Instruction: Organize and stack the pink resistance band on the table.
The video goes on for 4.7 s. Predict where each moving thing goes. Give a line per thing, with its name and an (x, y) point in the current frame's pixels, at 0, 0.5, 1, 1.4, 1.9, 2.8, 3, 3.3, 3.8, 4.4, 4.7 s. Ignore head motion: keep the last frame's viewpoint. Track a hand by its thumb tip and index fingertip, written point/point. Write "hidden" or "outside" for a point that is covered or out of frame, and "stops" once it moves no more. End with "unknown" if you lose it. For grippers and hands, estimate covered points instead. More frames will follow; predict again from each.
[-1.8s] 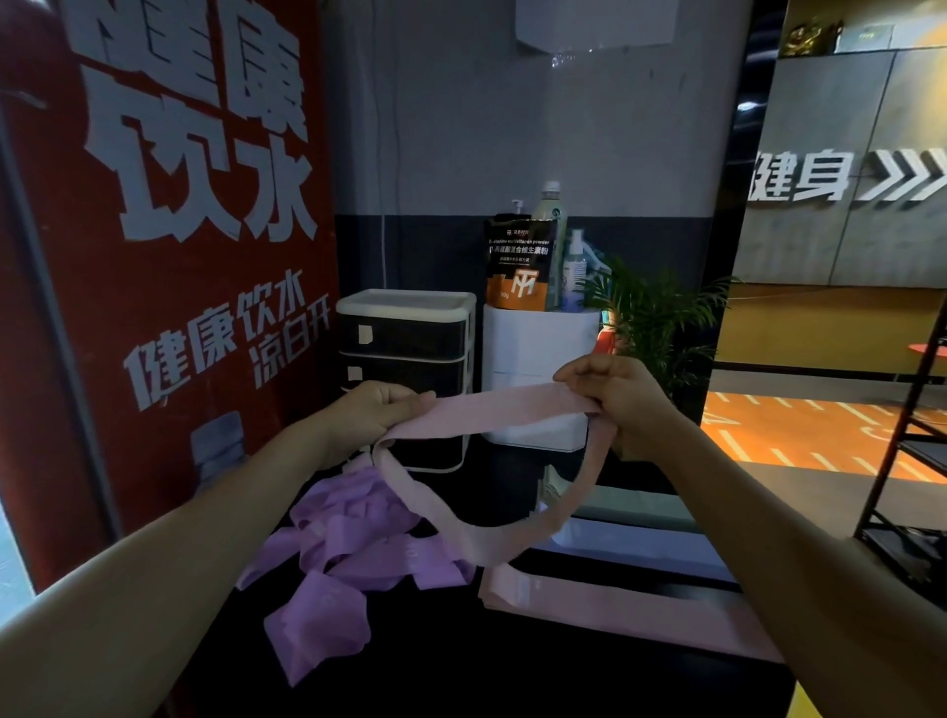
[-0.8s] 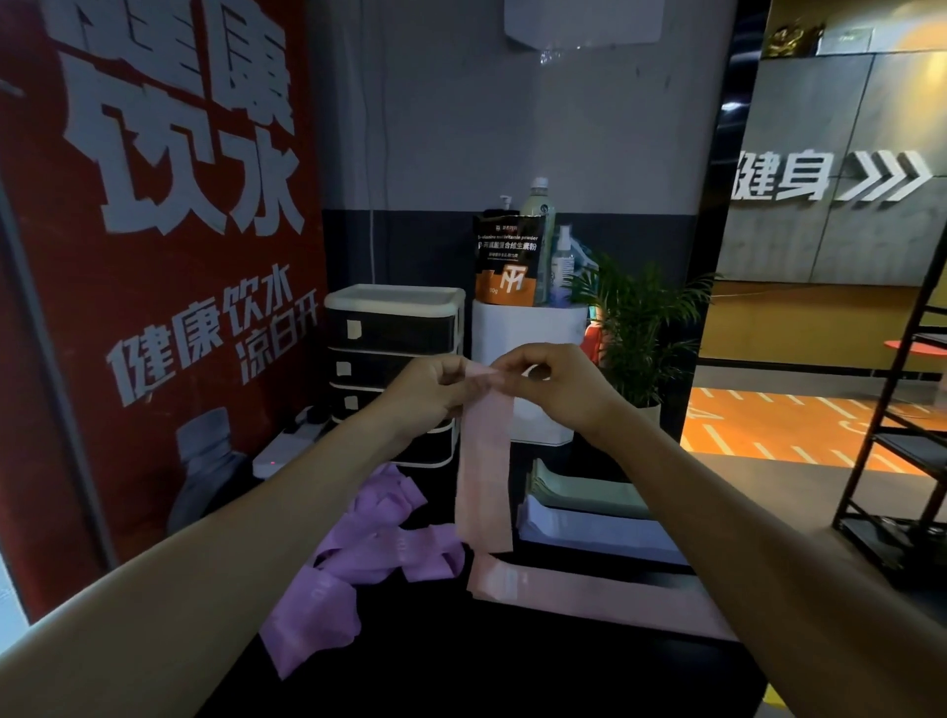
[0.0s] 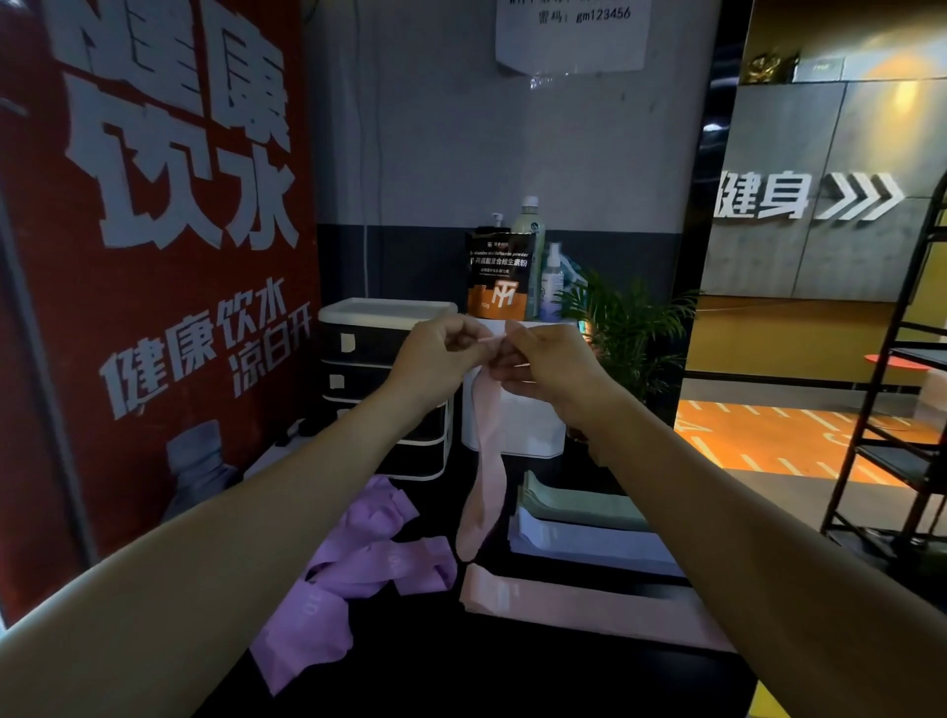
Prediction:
pink resistance band: (487, 452) (487, 475) (548, 457) (581, 503) (605, 588) (602, 615) (609, 618) (600, 613) (600, 610) (539, 591) (539, 591)
left hand: (498, 339)/(495, 339) (497, 356)/(503, 343) (509, 503)/(514, 486) (457, 514)/(456, 515) (467, 549)/(466, 540) (482, 567)/(479, 550) (484, 591)/(484, 561) (484, 603)/(488, 562) (476, 600)/(477, 558) (468, 590)/(473, 543) (414, 527)/(422, 496)
right hand: (506, 323)/(491, 352) (505, 350)/(511, 371) (635, 365)/(627, 377) (700, 445)/(694, 459) (721, 560)/(730, 587) (694, 584)/(705, 570) (596, 595)/(599, 564) (553, 619)/(558, 570) (559, 613)/(560, 573) (543, 589)/(542, 556) (469, 534)/(469, 511)

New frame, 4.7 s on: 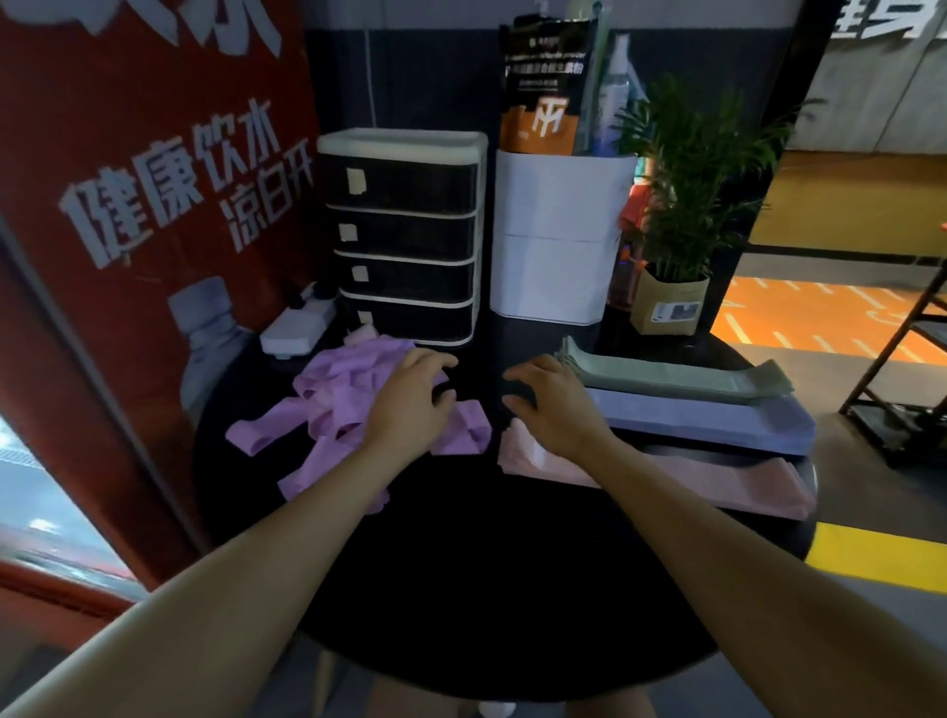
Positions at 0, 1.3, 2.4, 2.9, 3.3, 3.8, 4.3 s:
pink resistance band: (361, 335) (370, 321) (423, 229) (406, 309) (402, 339) (421, 320) (495, 235)
left hand: (446, 389)/(453, 357) (359, 327)/(355, 329) (404, 174)/(408, 173) (387, 254)/(384, 264) (401, 264)/(405, 252) (432, 224)/(436, 223) (418, 57)/(422, 48)
right hand: (506, 397)/(505, 374) (409, 349)/(403, 339) (449, 284)/(455, 253) (459, 250)/(447, 246) (418, 258)/(412, 245) (442, 215)/(434, 216) (473, 258)/(479, 248)

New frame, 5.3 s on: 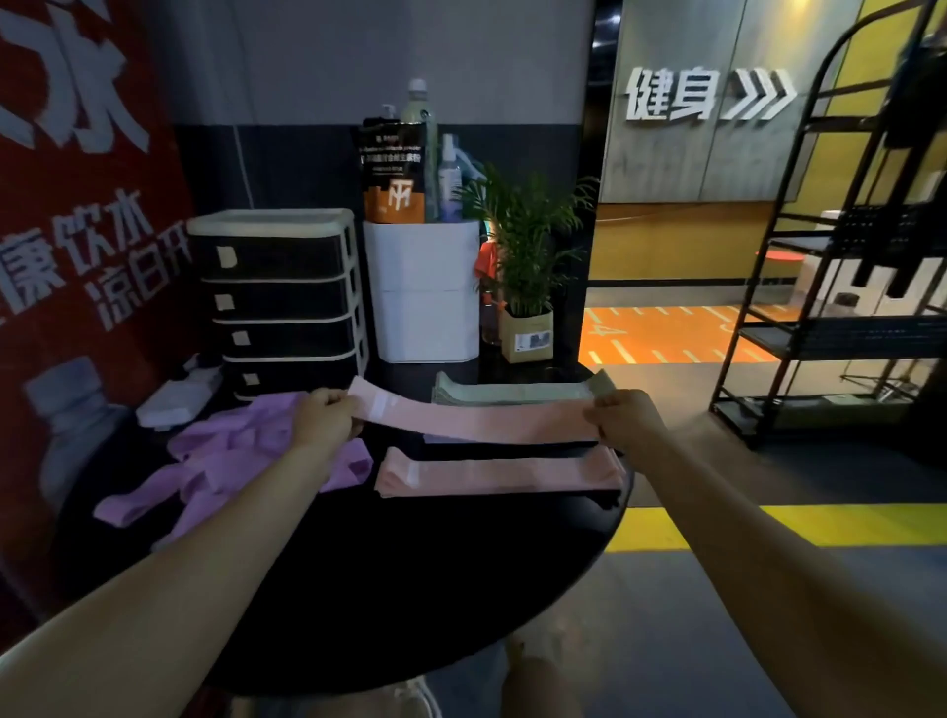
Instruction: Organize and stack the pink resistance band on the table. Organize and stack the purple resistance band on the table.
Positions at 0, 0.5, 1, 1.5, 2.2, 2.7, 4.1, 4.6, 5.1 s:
pink resistance band: (481, 422) (502, 467) (497, 473) (492, 475) (498, 478) (463, 478) stops
purple resistance band: (343, 463) (343, 463) (343, 463) (343, 463) (343, 463) (343, 463) (260, 437) (247, 383) (241, 387)
left hand: (352, 404)/(358, 400) (385, 456)/(386, 454) (389, 476)/(386, 463) (390, 477)/(386, 465) (378, 467)/(387, 456) (383, 464)/(390, 455) (249, 444)/(228, 413) (225, 341)/(233, 347) (228, 292)/(247, 289)
right hand: (590, 418)/(602, 423) (611, 447)/(611, 462) (614, 451)/(609, 445) (487, 479)/(487, 457) (487, 479)/(484, 468) (483, 482)/(479, 463) (278, 402)/(272, 402) (282, 333)/(271, 326) (257, 298)/(234, 301)

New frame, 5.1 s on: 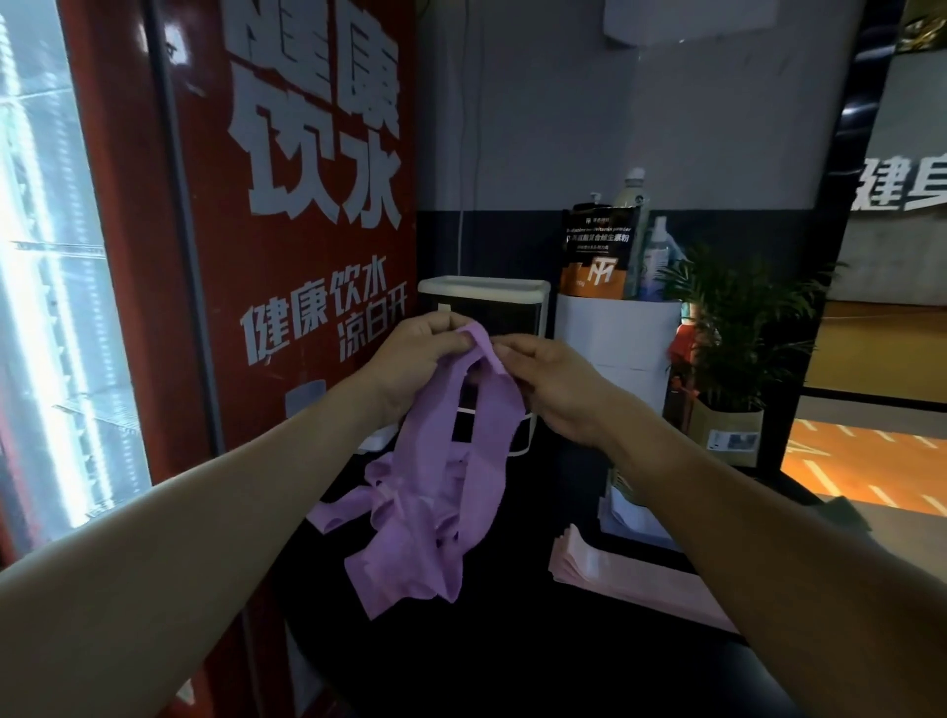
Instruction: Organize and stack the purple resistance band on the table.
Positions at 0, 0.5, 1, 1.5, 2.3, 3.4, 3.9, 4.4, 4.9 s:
purple resistance band: (462, 429) (510, 433) (517, 471) (505, 489) (562, 590) outside outside (621, 689) (621, 689)
left hand: (469, 341)/(487, 340) (462, 417)/(458, 405) (418, 418)/(415, 422) (431, 460)/(413, 471) (422, 559)/(423, 530) (594, 690)/(612, 666) (583, 668)/(604, 662) (506, 605)/(520, 583) (378, 549)/(379, 515)
right hand: (494, 349)/(471, 349) (537, 401)/(547, 398) (590, 403)/(594, 408) (600, 428)/(596, 450) (697, 580)/(695, 554) (822, 703)/(811, 678) (823, 697)/(801, 679) (652, 597)/(642, 580) (435, 548)/(436, 534)

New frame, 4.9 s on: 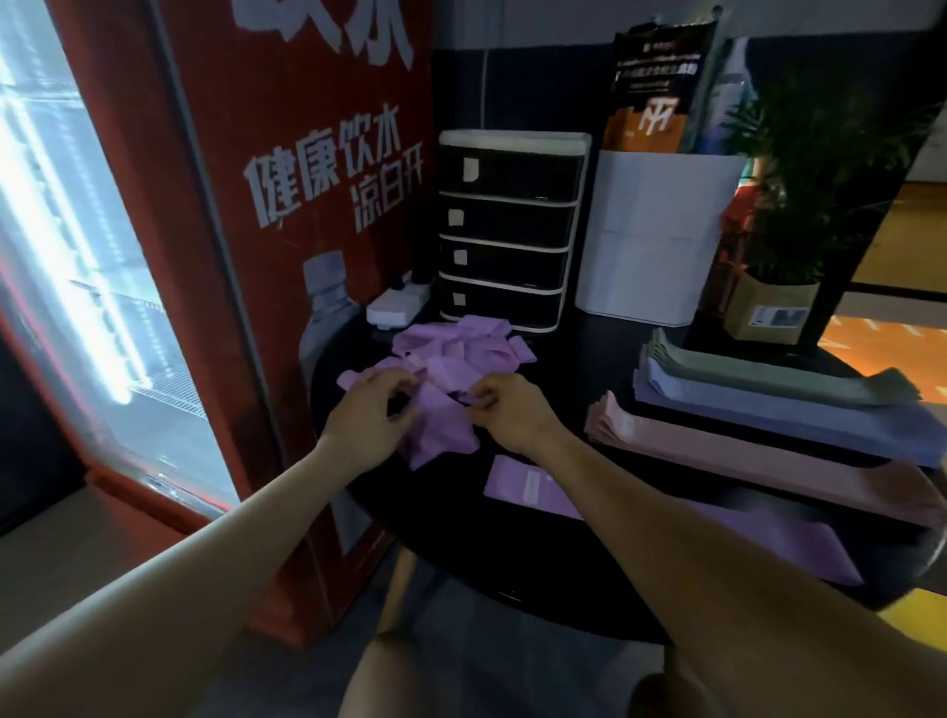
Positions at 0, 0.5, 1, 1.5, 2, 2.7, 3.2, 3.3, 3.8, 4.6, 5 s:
purple resistance band: (436, 423) (435, 399) (481, 299) (531, 316) (510, 319) (510, 336) (481, 333) (487, 323) (506, 322) (542, 362) (553, 346)
left hand: (414, 410)/(413, 379) (415, 359)/(417, 356) (429, 234)/(436, 240) (452, 189)/(457, 209) (411, 198)/(420, 219) (381, 272)/(384, 276) (431, 215)/(440, 214) (449, 209)/(459, 206) (479, 207)/(484, 200) (562, 271)/(562, 286) (592, 280)/(581, 280)
right hand: (471, 410)/(471, 398) (462, 373)/(462, 377) (505, 256)/(507, 267) (571, 233)/(570, 274) (589, 377)/(580, 362) (634, 359)/(645, 357) (560, 334)/(551, 331) (532, 308)/(527, 308) (508, 286)/(513, 294) (569, 262)/(563, 246) (607, 211)/(596, 228)

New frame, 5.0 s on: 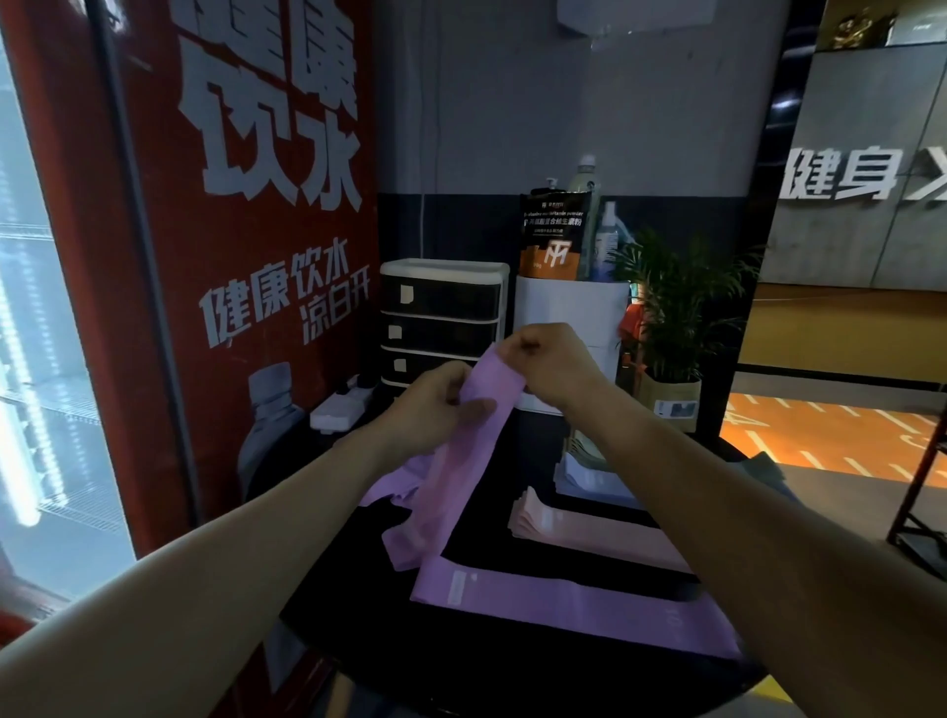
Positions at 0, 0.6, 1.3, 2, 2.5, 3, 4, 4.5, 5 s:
purple resistance band: (460, 456) (544, 451) (565, 567) (560, 601) (562, 600) (558, 601) (498, 595) stops
purple resistance band: hidden hidden (382, 493) (382, 493) (382, 493) (382, 493) (382, 493) (379, 473) (399, 422)
left hand: (493, 398)/(484, 399) (443, 499)/(427, 494) (427, 517)/(427, 517) (428, 564)/(417, 561) (426, 563)/(420, 552) (465, 611)/(462, 563) (393, 500)/(398, 481) (388, 495)/(377, 470) (370, 410)/(376, 404)
right hand: (502, 343)/(497, 355) (684, 382)/(672, 393) (735, 563)/(744, 600) (727, 601)/(719, 611) (725, 608)/(720, 618) (559, 619)/(559, 574) (448, 502)/(448, 486) (384, 505)/(389, 479) (433, 401)/(441, 416)

